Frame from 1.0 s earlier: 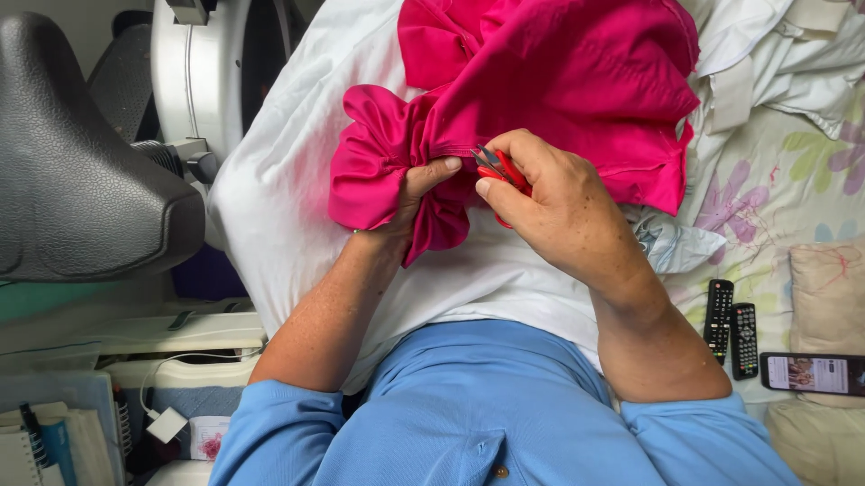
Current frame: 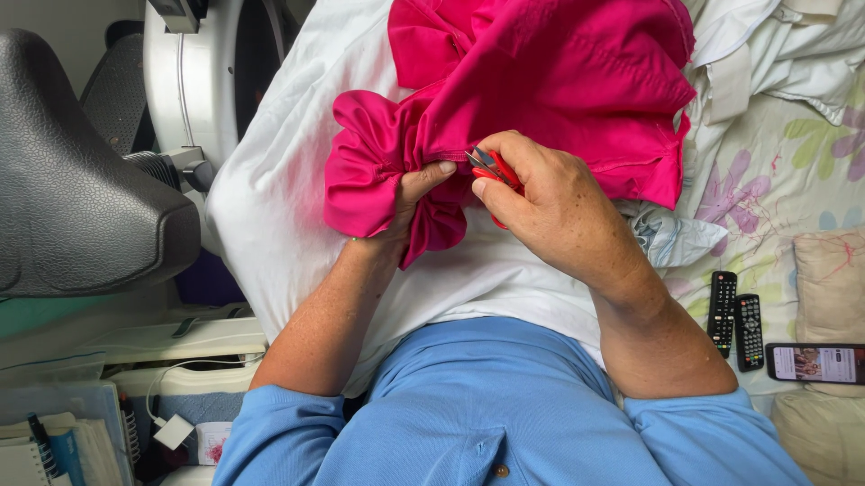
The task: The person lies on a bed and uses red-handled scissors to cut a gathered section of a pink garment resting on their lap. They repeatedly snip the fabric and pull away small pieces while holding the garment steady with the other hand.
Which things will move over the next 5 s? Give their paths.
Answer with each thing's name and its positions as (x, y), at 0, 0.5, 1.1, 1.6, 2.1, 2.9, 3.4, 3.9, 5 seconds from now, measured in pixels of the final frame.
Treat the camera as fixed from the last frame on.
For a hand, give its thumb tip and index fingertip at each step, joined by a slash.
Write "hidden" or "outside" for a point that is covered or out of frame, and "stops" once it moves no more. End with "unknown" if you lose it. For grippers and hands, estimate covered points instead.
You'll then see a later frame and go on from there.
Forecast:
red-handled scissors: (495, 170) (491, 168) (489, 176) (507, 175) (495, 179) (497, 176) (495, 162) (517, 161) (680, 167)
right hand: (483, 188)/(478, 176) (479, 184)/(481, 162) (480, 189)/(482, 135) (486, 187)/(489, 152) (476, 192)/(479, 175) (479, 187)/(484, 164) (457, 161)/(460, 141) (475, 139)/(476, 143) (675, 129)/(684, 134)

